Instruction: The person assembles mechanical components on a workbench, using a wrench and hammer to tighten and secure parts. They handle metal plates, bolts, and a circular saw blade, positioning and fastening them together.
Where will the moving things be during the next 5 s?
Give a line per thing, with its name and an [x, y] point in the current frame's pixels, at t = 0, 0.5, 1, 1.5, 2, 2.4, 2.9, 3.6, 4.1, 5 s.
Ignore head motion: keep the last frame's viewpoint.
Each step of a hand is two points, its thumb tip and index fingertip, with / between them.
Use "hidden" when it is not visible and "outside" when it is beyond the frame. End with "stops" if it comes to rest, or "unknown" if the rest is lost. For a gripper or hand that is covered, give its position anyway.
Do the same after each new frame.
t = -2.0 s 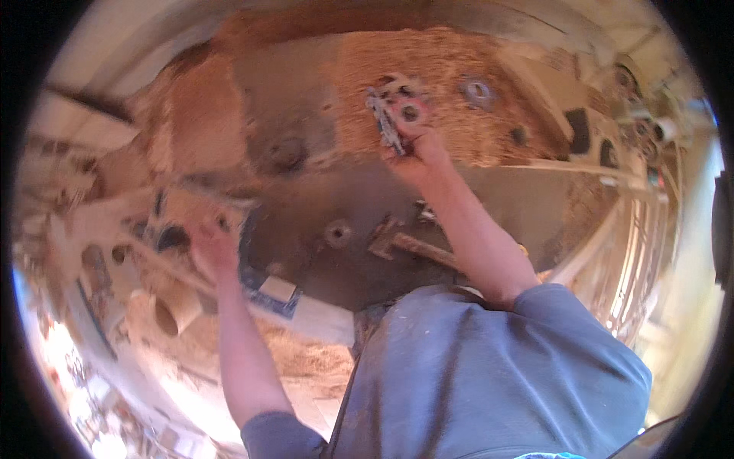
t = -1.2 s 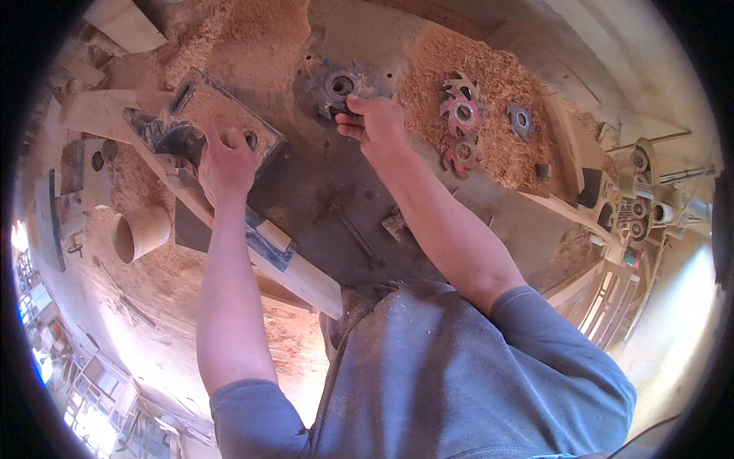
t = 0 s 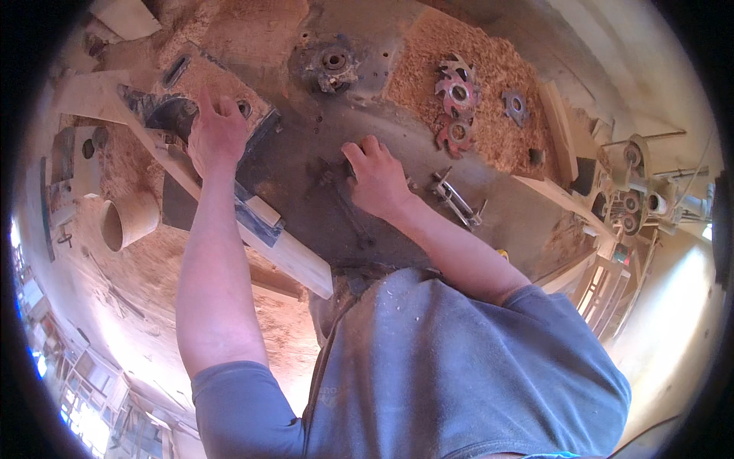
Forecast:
long dark spacer sleeve: hidden [362, 62] [326, 66] [323, 75] stops
short steel spacer ring: hidden [350, 166] [350, 166] [350, 166] [335, 52] [332, 52] [337, 59] [335, 65] stops
thick dark spindle cap collar: hidden hidden hidden hidden [375, 168] [375, 168] [375, 168] [375, 168] [350, 66] [333, 62]
right hand: [354, 180]/[349, 155] [362, 74]/[366, 45] [349, 68]/[334, 40] [387, 158]/[378, 131] [339, 67]/[336, 38] [333, 63]/[327, 35] [341, 73]/[329, 45] [368, 116]/[376, 85] [358, 83]/[356, 52] [350, 72]/[337, 40]

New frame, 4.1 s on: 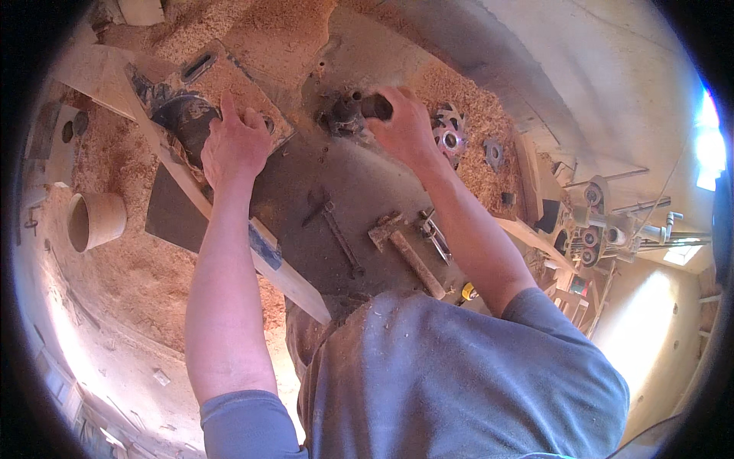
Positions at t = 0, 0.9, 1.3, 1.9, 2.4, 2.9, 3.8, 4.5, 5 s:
thick dark spindle cap collar: [375, 107] [356, 99] [353, 100] [351, 100] [353, 100] [360, 92] stops
dark spindle bolt: [312, 215] [312, 215] [312, 215] [312, 215] [312, 215] [312, 215] [335, 197] [344, 69] hidden
right hand: [371, 122]/[375, 92] [365, 111]/[359, 78] [355, 110]/[355, 82] [354, 113]/[347, 83] [356, 112]/[353, 82] [369, 237]/[370, 227] [342, 201]/[334, 187] [355, 103]/[339, 79] [424, 147]/[440, 112]

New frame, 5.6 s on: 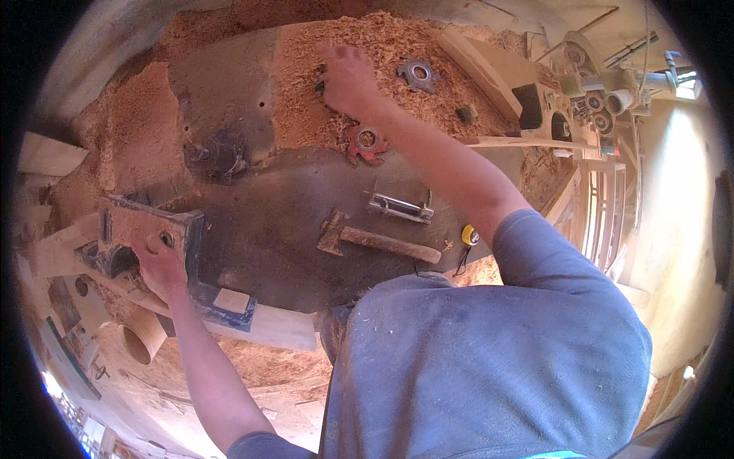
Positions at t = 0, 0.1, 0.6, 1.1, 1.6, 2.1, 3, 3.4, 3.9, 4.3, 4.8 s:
red toothed cutter with shiny hub: [347, 83] [340, 87] [348, 87] [384, 73] stops
rusty red toothed cutter: [365, 141] [365, 141] [365, 141] [365, 141] [361, 144] [382, 77] stops
left hand: [153, 237]/[135, 233] [150, 235]/[133, 231] [147, 240]/[132, 236] [150, 233]/[134, 233] [146, 232]/[131, 231] [155, 234]/[135, 227] [164, 238]/[143, 226] [183, 232]/[155, 213] [210, 122]/[201, 110] [219, 133]/[205, 131] [207, 141]/[204, 126]
right hand: [327, 87]/[325, 54] [319, 100]/[307, 67] [327, 101]/[311, 67] [369, 129]/[357, 102] [360, 155]/[358, 112] [384, 68]/[402, 40] [305, 332]/[299, 304] [294, 334]/[277, 319] [302, 338]/[286, 323] [293, 342]/[283, 323] [366, 287]/[384, 270]

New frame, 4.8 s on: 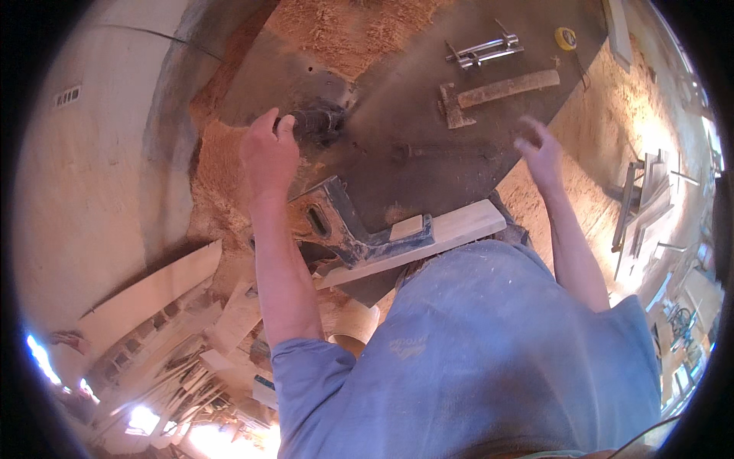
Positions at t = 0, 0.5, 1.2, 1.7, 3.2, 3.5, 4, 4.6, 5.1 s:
left hand: [286, 118]/[276, 114] [287, 127]/[280, 121] [278, 122]/[268, 126] [280, 131]/[272, 129] [292, 118]/[284, 118] [296, 124]/[290, 121] [297, 119]/[293, 116] [287, 126]/[282, 124] [295, 123]/[286, 121]
right hand: [516, 145]/[521, 119] [525, 103]/[555, 104] stops

